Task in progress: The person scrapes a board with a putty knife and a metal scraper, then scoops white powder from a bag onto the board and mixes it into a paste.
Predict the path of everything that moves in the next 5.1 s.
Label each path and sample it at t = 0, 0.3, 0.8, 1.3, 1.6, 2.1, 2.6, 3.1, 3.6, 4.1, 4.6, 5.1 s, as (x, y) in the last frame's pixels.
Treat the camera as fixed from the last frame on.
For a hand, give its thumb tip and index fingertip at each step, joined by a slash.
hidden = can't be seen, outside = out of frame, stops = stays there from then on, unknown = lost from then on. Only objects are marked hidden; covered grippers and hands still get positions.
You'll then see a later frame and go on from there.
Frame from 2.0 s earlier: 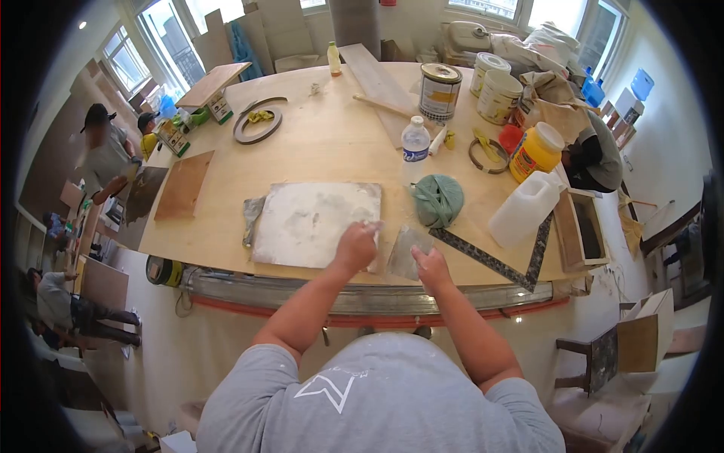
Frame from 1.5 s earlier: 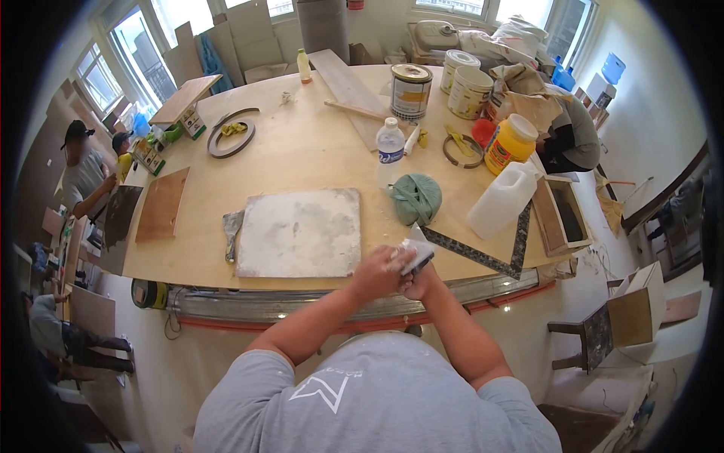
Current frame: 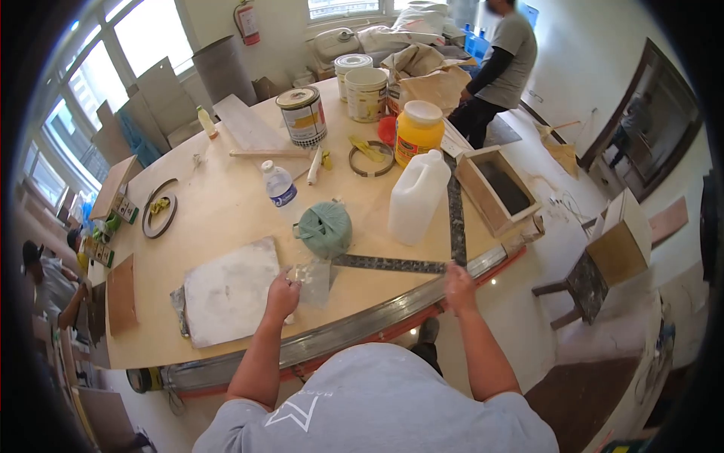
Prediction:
paper bag of skim coat powder: (428, 79) (428, 79) (428, 79) (428, 79) (428, 79) (428, 79) (430, 81) (420, 73) (428, 73) (498, 67) (552, 111) (425, 158)
left hand: (299, 284)/(291, 268) (401, 252)/(397, 240) (403, 249)/(396, 237) (399, 249)/(395, 239) (385, 253)/(379, 252) (465, 104)/(446, 87) (446, 98)/(432, 79) (435, 74)/(426, 75) (442, 57)/(438, 61) (517, 32)/(512, 32) (604, 78)/(585, 73) (556, 65)/(501, 44)
right hand: (450, 265)/(445, 275) (500, 177)/(497, 174) (431, 78)/(438, 91) (489, 129)/(486, 132) (539, 179)/(542, 184) (491, 209)/(499, 195) (499, 207)/(500, 200) (496, 210)/(496, 203) (497, 208)/(498, 201) (512, 185)/(506, 179) (568, 164)/(548, 150) (469, 272)/(428, 255)

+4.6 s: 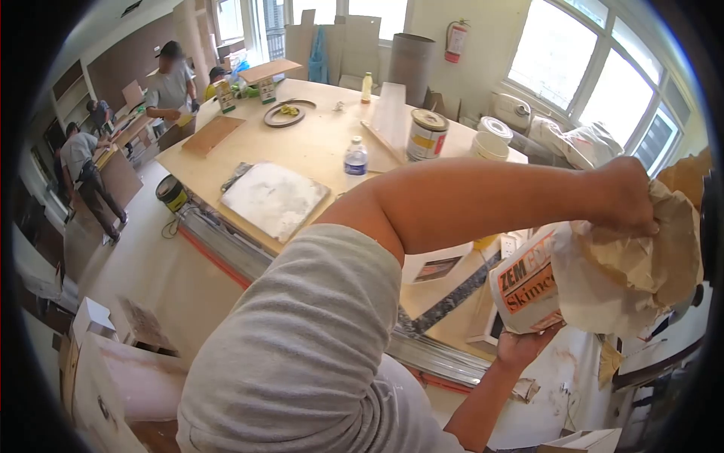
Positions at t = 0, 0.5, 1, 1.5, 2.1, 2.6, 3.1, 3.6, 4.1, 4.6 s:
putty knife: (235, 177) (235, 177) (235, 177) (235, 177) (235, 177) (239, 174) (237, 133) hidden hidden hidden
paper bag of skim coat powder: (594, 266) (416, 184) (270, 137) (304, 116) (318, 119) stops
left hand: (647, 234)/(629, 220) (322, 74)/(343, 71) (217, 91)/(223, 98) (280, 89)/(282, 90) (282, 109)/(281, 102) (227, 185)/(224, 183) (218, 140)/(217, 145) (292, 103)/(293, 104) (300, 120)/(299, 121) (294, 122)/(293, 122)
right hand: (562, 322)/(557, 296) (353, 268)/(346, 235) (253, 180)/(242, 173) (285, 154)/(287, 157) (293, 234)/(300, 236) (317, 247)/(336, 238) (335, 246)/(349, 253) stops

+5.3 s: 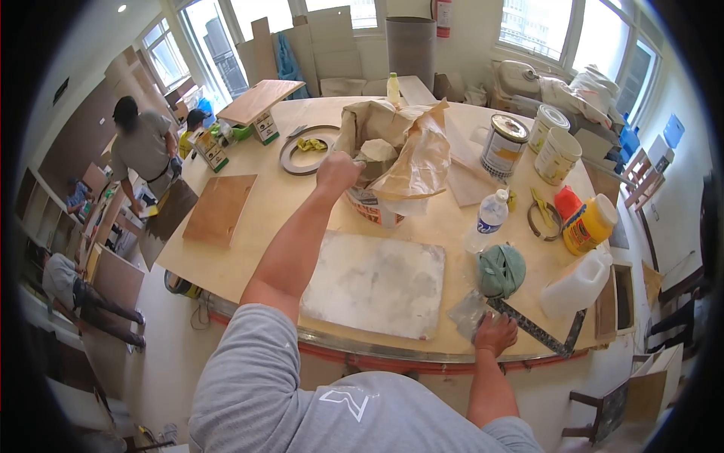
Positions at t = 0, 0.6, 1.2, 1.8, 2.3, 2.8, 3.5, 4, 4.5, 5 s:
putty knife: (369, 161) (369, 157) (350, 200) (350, 284) (351, 274) (342, 278) hidden hidden hidden hidden
left hand: (364, 165)/(347, 165) (361, 165)/(341, 168) (338, 211)/(322, 208) (346, 292)/(338, 284) (340, 275)/(335, 272) (328, 268)/(325, 265) (368, 157)/(366, 157) (365, 163)/(363, 157) (361, 167)/(362, 163) (360, 170)/(364, 166)

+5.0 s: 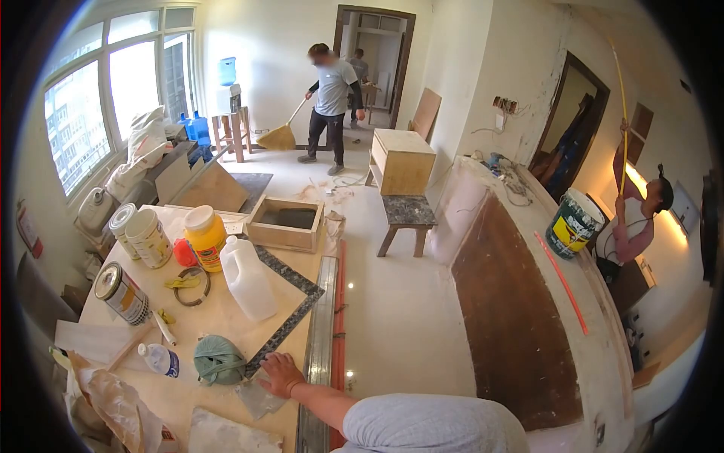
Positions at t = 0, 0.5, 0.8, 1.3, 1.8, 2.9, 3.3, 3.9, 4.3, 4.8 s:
putty knife: hidden hidden hidden outside outside hidden hidden outside (122, 447) hidden

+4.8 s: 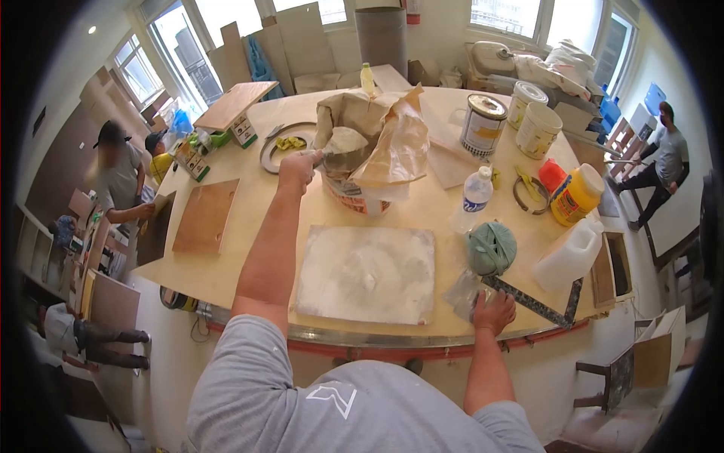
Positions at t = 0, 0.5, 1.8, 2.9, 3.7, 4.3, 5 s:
putty knife: (331, 148) (321, 224) (306, 184) hidden (321, 158) (326, 269) (351, 268)
left hand: (320, 150)/(321, 155) (299, 232)/(299, 233) (290, 203)/(277, 194) (348, 155)/(352, 154) (306, 170)/(304, 172) (320, 275)/(316, 272) (329, 273)/(336, 270)

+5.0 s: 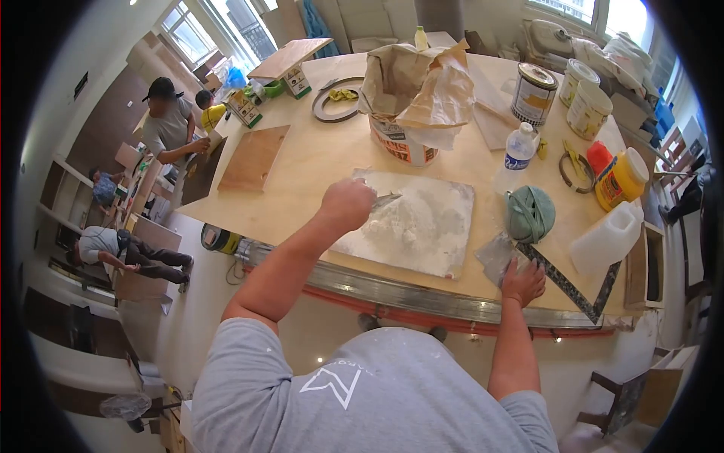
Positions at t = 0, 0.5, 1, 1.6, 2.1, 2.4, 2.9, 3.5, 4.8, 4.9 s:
putty knife: (384, 200) (393, 205) (414, 226) (432, 253) (464, 271) (393, 213) (393, 196) (381, 199) (401, 204) (393, 199)
left hand: (361, 202)/(369, 201) (370, 208)/(378, 203) (383, 241)/(400, 236) (401, 272)/(417, 267) (428, 286)/(444, 280) (372, 226)/(380, 218) (375, 202)/(378, 194) (369, 211)/(369, 209) (391, 187)/(393, 182) (383, 183)/(382, 177)

